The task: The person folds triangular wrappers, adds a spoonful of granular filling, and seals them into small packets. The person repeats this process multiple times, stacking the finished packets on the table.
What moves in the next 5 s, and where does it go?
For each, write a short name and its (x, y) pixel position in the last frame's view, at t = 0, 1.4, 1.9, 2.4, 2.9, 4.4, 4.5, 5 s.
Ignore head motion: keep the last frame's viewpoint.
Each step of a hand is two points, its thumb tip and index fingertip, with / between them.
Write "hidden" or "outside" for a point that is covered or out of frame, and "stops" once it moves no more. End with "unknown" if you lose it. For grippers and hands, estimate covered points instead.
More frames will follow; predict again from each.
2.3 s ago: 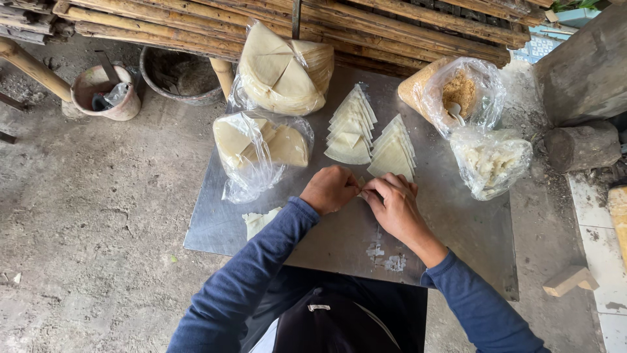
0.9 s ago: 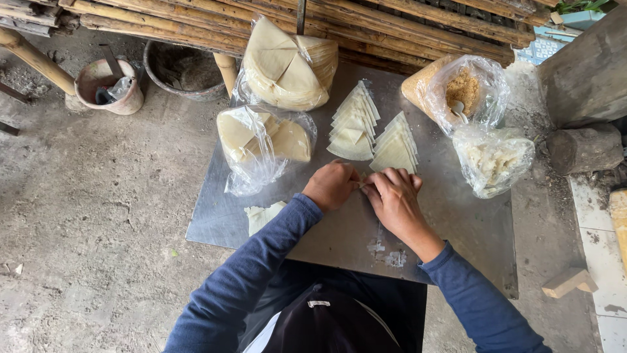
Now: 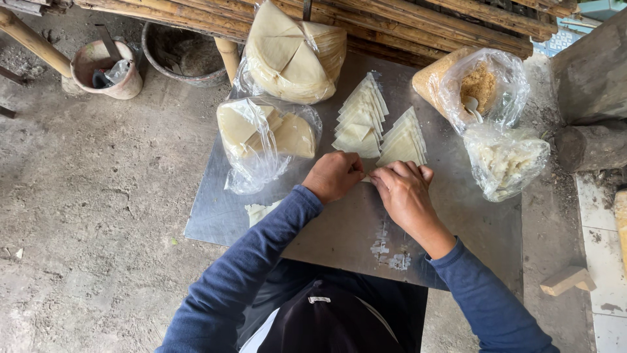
small rolled pastry wrapper: (367, 177) (376, 167) (393, 185) (373, 309) hidden hidden hidden hidden
triangular pastry wrapper: (357, 140) (357, 140) (357, 140) (357, 140) (357, 140) (368, 167) (372, 161) (396, 158)
left hand: (362, 176)/(358, 170) (363, 175)/(365, 161) (375, 190)/(381, 179) (343, 144)/(341, 139) (341, 152)/(335, 140) (351, 143)/(359, 143) (349, 140)/(365, 146) (376, 171)/(375, 168)
right hand: (373, 180)/(373, 175) (377, 173)/(376, 162) (390, 189)/(401, 172) (374, 315)/(374, 297) (364, 253)/(366, 245) (374, 162)/(371, 158) (382, 159)/(378, 158) (406, 150)/(401, 148)

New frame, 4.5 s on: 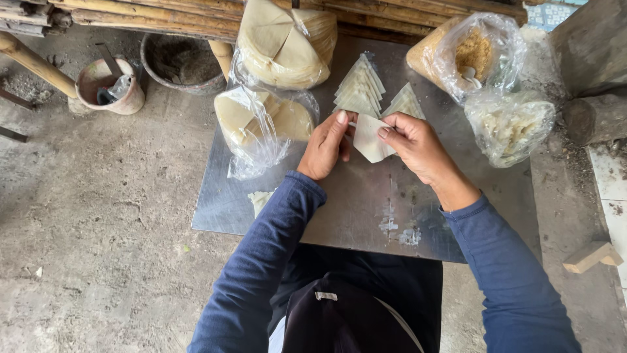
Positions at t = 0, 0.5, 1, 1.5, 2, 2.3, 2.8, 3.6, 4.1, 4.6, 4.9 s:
triangular pastry wrapper: (370, 137) (393, 132) (371, 143) (375, 173) (369, 178) stops
white plastic spoon: (471, 76) (471, 76) (471, 76) (471, 76) (469, 73) (468, 73) (476, 75) (388, 172) (376, 178) (379, 175) (469, 104)
left hand: (345, 115)/(361, 120) (374, 143)/(374, 143) (349, 117)/(354, 133) (362, 184)/(352, 174) (360, 179)/(351, 177) (357, 184)/(350, 180) (351, 184)/(346, 175) (344, 182)/(341, 174) (343, 182)/(341, 174) (347, 181)/(344, 175) (350, 180)/(346, 175)
right hand: (379, 132)/(375, 132) (402, 121)/(397, 120) (379, 152)/(380, 151) (398, 178)/(401, 158) (473, 83)/(475, 76) (482, 82)/(483, 76) (500, 84)/(496, 79) (422, 180)/(416, 177) (408, 194)/(403, 187) (410, 193)/(408, 187) (508, 134)/(508, 129)

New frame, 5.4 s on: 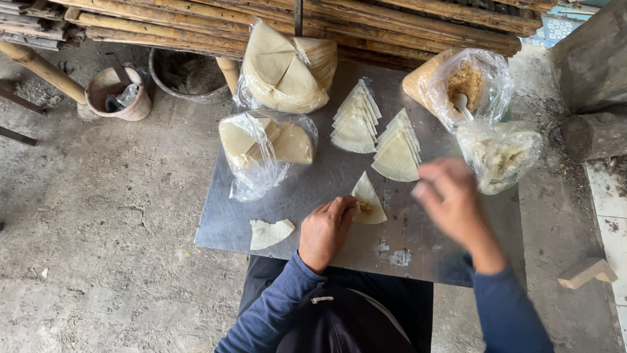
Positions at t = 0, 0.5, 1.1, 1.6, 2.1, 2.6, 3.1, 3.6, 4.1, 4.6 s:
triangular pastry wrapper: (367, 202) (364, 201) (362, 195) (362, 195) (362, 194) (363, 194) (362, 194) (363, 192) stops
left hand: (355, 209)/(352, 202) (355, 212)/(352, 206) (352, 215)/(355, 206) (355, 221)/(354, 208) (356, 222)/(355, 206) (358, 201)/(358, 193) (356, 196)/(354, 190) (358, 203)/(357, 193) (357, 199)/(354, 194) (359, 197)/(356, 191)
right hand: (417, 187)/(420, 174) (387, 221)/(381, 210) (369, 219)/(367, 208) (371, 222)/(365, 211) (370, 216)/(366, 205) (372, 202)/(369, 197) (369, 202)/(369, 197) (366, 207)/(367, 202) (363, 206)/(365, 200) (364, 201)/(366, 197)

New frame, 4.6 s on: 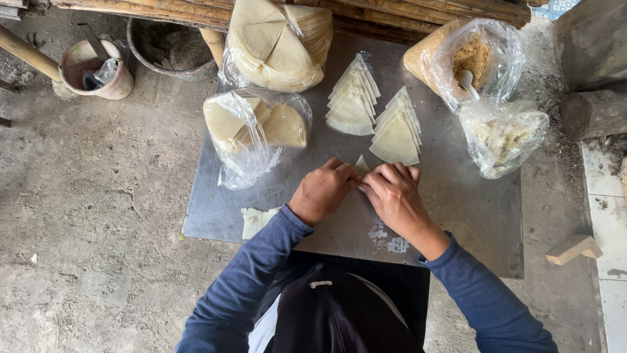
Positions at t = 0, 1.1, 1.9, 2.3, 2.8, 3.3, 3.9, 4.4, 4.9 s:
triangular pastry wrapper: (361, 175) (358, 168) (357, 187) (351, 171) (348, 183) (358, 164) (356, 162) (348, 269) hidden
left hand: (356, 184)/(353, 177) (354, 174)/(353, 168) (352, 189)/(349, 182) (338, 169)/(336, 153) (339, 170)/(337, 155) (337, 169)/(336, 154) (336, 168)/(334, 157) stops
right hand: (361, 188)/(364, 184) (362, 177)/(363, 170) (363, 196)/(363, 187) (344, 187)/(362, 150) (339, 218)/(360, 174) (370, 187)/(371, 154) (362, 170)/(360, 155) (354, 277)/(351, 269) (366, 294)/(358, 280)

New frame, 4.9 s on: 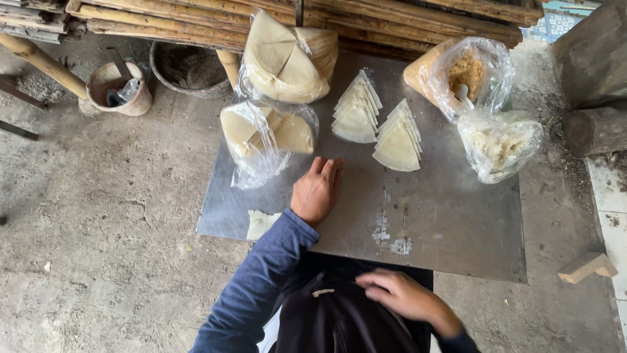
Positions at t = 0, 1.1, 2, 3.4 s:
triangular pastry wrapper: (396, 151) (425, 127) (366, 178) (366, 178)
white plastic spoon: (463, 96) (463, 96) (463, 96) (485, 90)
left hand: (341, 172)/(339, 163) (342, 174)/(339, 169) (349, 186)/(343, 171) (342, 186)/(339, 178)
right hand: (371, 295)/(363, 282) (443, 124)/(439, 126) (417, 162)/(420, 148) (511, 108)/(507, 103)

